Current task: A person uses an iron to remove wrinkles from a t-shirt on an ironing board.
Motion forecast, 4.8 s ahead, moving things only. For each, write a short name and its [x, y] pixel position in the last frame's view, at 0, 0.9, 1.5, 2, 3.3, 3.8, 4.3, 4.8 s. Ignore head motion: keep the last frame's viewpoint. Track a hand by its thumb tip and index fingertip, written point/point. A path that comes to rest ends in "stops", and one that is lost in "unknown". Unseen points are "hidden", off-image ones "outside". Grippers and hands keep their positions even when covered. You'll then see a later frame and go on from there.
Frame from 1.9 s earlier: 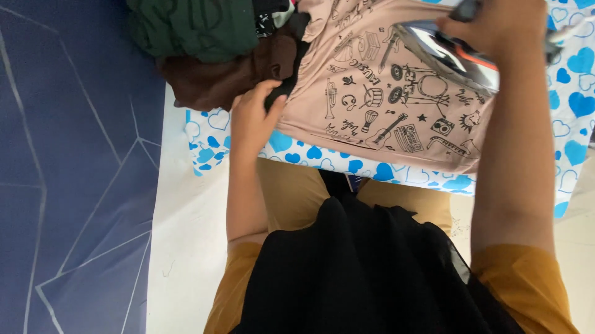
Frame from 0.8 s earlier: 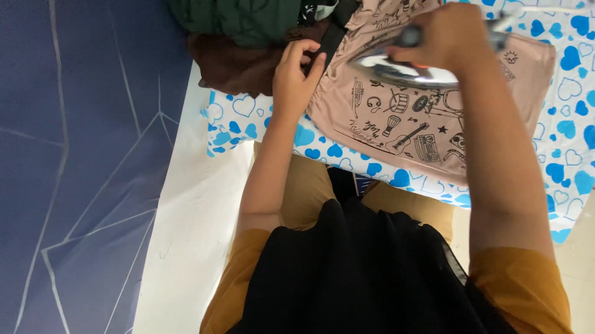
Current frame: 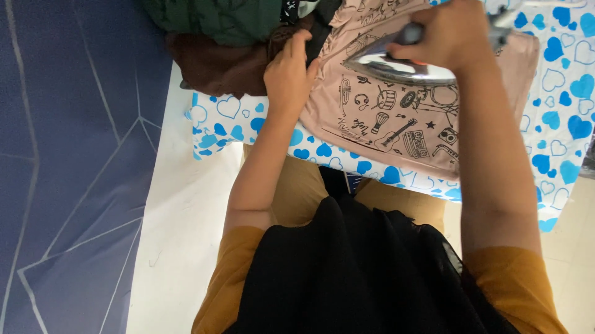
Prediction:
gray and chrome clothes iron: [416, 56] [424, 59] [405, 52] [505, 62] hidden [509, 108] [513, 92] [485, 126]
left hand: [317, 60]/[306, 38] [301, 39]/[290, 37] [302, 43]/[292, 33] [302, 44]/[293, 32] [303, 48]/[293, 36] [304, 47]/[293, 32] [302, 45]/[293, 37] [299, 47]/[291, 39]
right hand: [387, 47]/[418, 42] [400, 49]/[432, 43] [372, 39]/[401, 32] [495, 33]/[535, 24] unknown

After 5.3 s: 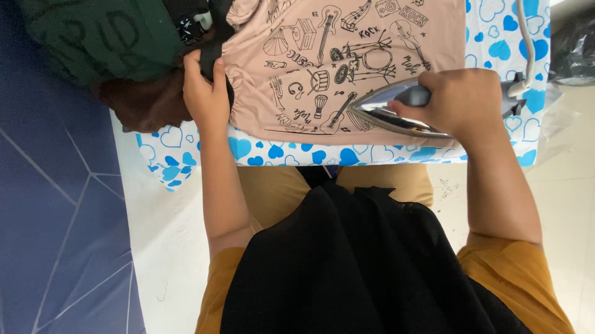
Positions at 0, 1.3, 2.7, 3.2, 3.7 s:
gray and chrome clothes iron: [426, 105] [410, 108] [427, 101] [414, 100] [316, 98]
right hand: [390, 103]/[437, 103] [377, 104]/[418, 101] [399, 89]/[446, 91] [380, 95]/[420, 93] [277, 94]/[315, 83]

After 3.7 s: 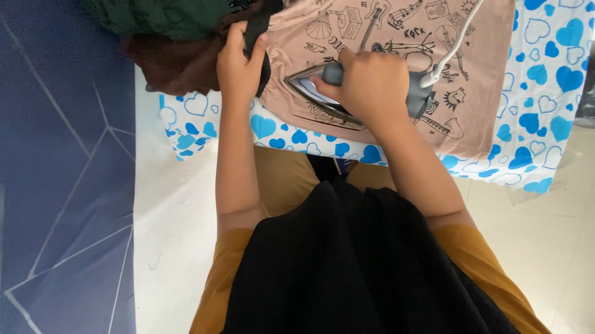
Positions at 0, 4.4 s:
gray and chrome clothes iron: [353, 90] [417, 34]
left hand: [261, 38]/[254, 31] [357, 125]/[362, 98]
right hand: [315, 80]/[355, 75] [384, 25]/[408, 11]

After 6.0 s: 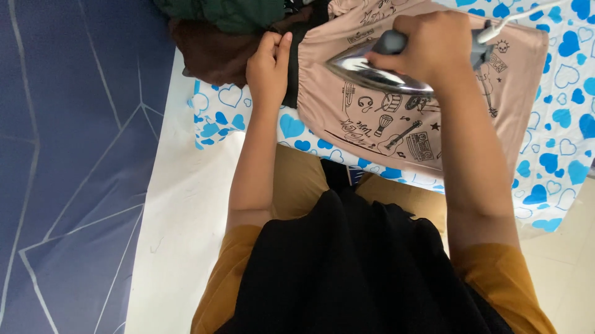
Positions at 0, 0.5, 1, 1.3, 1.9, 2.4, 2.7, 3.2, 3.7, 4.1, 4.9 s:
gray and chrome clothes iron: [400, 60] [376, 58] [396, 57] [400, 67] [432, 63] [405, 127] [362, 103] [383, 120] [358, 104] [398, 129] [377, 123]
pink music-print garment with black band: [414, 98] [406, 97] [407, 99] [408, 103] [411, 101] [403, 92] [406, 94] [409, 86] stops
left hand: [288, 38]/[284, 51] [289, 41]/[284, 52] [289, 41]/[284, 52] [290, 41]/[284, 52] [284, 93]/[270, 64] [280, 88]/[274, 69] [279, 85]/[273, 68] [282, 84]/[279, 69] stops
right hand: [368, 54]/[399, 42] [341, 57]/[377, 44] [361, 40]/[397, 34] [365, 56]/[410, 50] [404, 41]/[441, 34] [374, 122]/[411, 119] [324, 99]/[365, 85] [354, 123]/[391, 119] [325, 106]/[361, 95] [374, 140]/[402, 132] [346, 129]/[382, 127]

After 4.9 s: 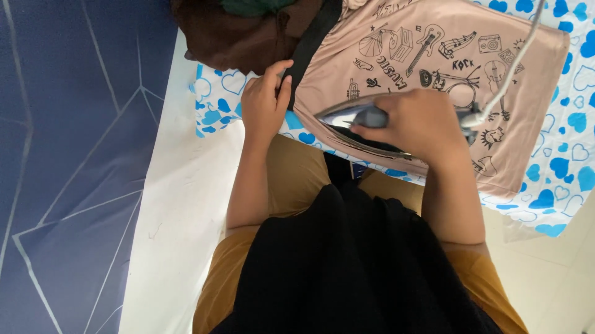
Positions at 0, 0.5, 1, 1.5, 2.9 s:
gray and chrome clothes iron: [386, 123] [368, 104] [457, 125] [516, 148] [488, 162]
right hand: [353, 128]/[390, 128] [336, 99]/[374, 91] [432, 105]/[469, 121] [492, 126]/[520, 140] [446, 159]/[495, 173]

